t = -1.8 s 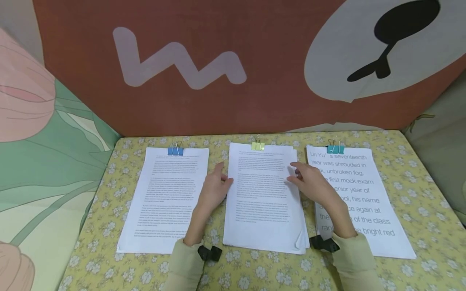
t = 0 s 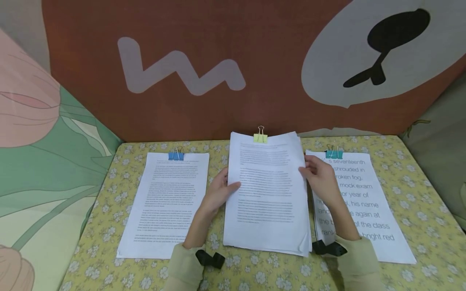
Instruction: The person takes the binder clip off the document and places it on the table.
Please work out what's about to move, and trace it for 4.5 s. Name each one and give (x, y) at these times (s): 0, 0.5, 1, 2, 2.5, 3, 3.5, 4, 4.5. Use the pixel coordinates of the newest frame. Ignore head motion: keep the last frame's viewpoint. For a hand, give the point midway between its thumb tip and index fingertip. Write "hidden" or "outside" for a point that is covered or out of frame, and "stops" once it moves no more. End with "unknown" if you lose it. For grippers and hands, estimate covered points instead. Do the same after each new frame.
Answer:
small-print paper stack with curled corner: (267, 190) (268, 189) (267, 190) (267, 194) (269, 197) (269, 199) stops
yellow binder clip: (260, 138) (258, 136) (254, 137) (259, 140) (263, 142) (265, 145) (266, 146) (268, 148) (270, 147)
left hand: (241, 175) (244, 176) (244, 177) (245, 178) (247, 180) stops
right hand: (303, 162) (304, 161) (302, 162) (310, 135) (282, 123) (266, 131) (265, 135) (270, 142) (269, 141)

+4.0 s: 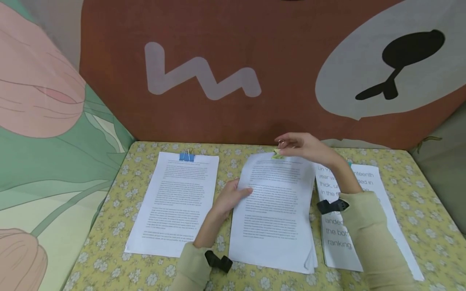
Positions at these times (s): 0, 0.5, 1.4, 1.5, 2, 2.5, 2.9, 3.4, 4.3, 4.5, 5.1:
small-print paper stack with curled corner: (275, 208) (275, 207) (270, 205) (269, 204) (268, 204) (269, 204) (268, 205) (266, 204) (264, 203) stops
yellow binder clip: (278, 154) (280, 153) (287, 151) (291, 156) (298, 171) (303, 181) (305, 187) (305, 192) (307, 195) stops
left hand: (255, 186) (256, 187) (251, 183) (250, 182) (250, 181) (249, 181) (248, 181) (246, 182) (243, 181) stops
right hand: (280, 148) (279, 147) (290, 139) (292, 142) (299, 160) (304, 170) (304, 176) (303, 181) (304, 185) (304, 185) (302, 188)

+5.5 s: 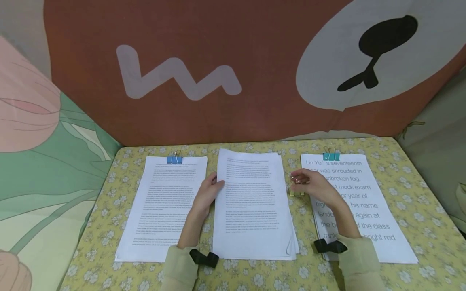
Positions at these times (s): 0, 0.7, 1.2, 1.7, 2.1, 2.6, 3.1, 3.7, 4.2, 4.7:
small-print paper stack with curled corner: (253, 202) (253, 203) (243, 206) stops
blue binder clip: (175, 160) (175, 160) (175, 160) (175, 160) (175, 160) (175, 160) (175, 160) (175, 160) (174, 159) (175, 147)
left hand: (225, 176) (222, 175) (209, 166) (191, 165) (161, 175) (149, 188) (142, 188) (135, 189) (138, 191) (137, 184)
right hand: (292, 181) (293, 181) (294, 180) (270, 175) (230, 182) (202, 190) (202, 188) (202, 188) (205, 185) (207, 183)

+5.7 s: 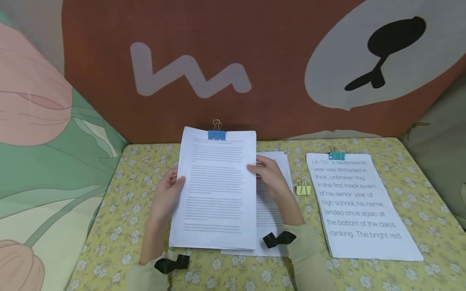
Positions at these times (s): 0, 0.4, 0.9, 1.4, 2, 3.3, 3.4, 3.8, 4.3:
small-print paper stack: (216, 188) (224, 190) (238, 197) (252, 195) (254, 194) (252, 196) (252, 196) (253, 198) (252, 201)
blue binder clip: (216, 135) (220, 138) (232, 144) (248, 143) (251, 141) (253, 142) (254, 142) (256, 144) (256, 138)
left hand: (186, 175) (193, 178) (211, 177) (226, 174) (226, 172) stops
right hand: (248, 162) (254, 164) (266, 169) (281, 170) (301, 153) (256, 129) (256, 128) (256, 134) (257, 127)

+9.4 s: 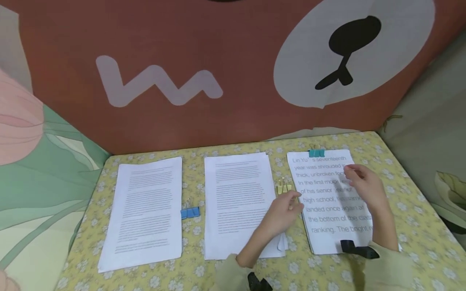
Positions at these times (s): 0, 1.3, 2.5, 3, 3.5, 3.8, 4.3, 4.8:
large-print paper stack: (334, 200) (339, 200) (341, 185) (328, 180) (302, 181) (294, 181) (273, 187) (256, 192)
teal binder clip: (317, 153) (319, 154) (326, 132) (315, 121) (288, 124) (283, 124) (263, 130) (248, 135)
left hand: (305, 199) (310, 209) (307, 198) (297, 188) (277, 178) (269, 176) (247, 180) (232, 184)
right hand: (349, 167) (371, 180) (379, 164) (373, 158) (342, 157) (332, 159) (307, 165) (298, 169)

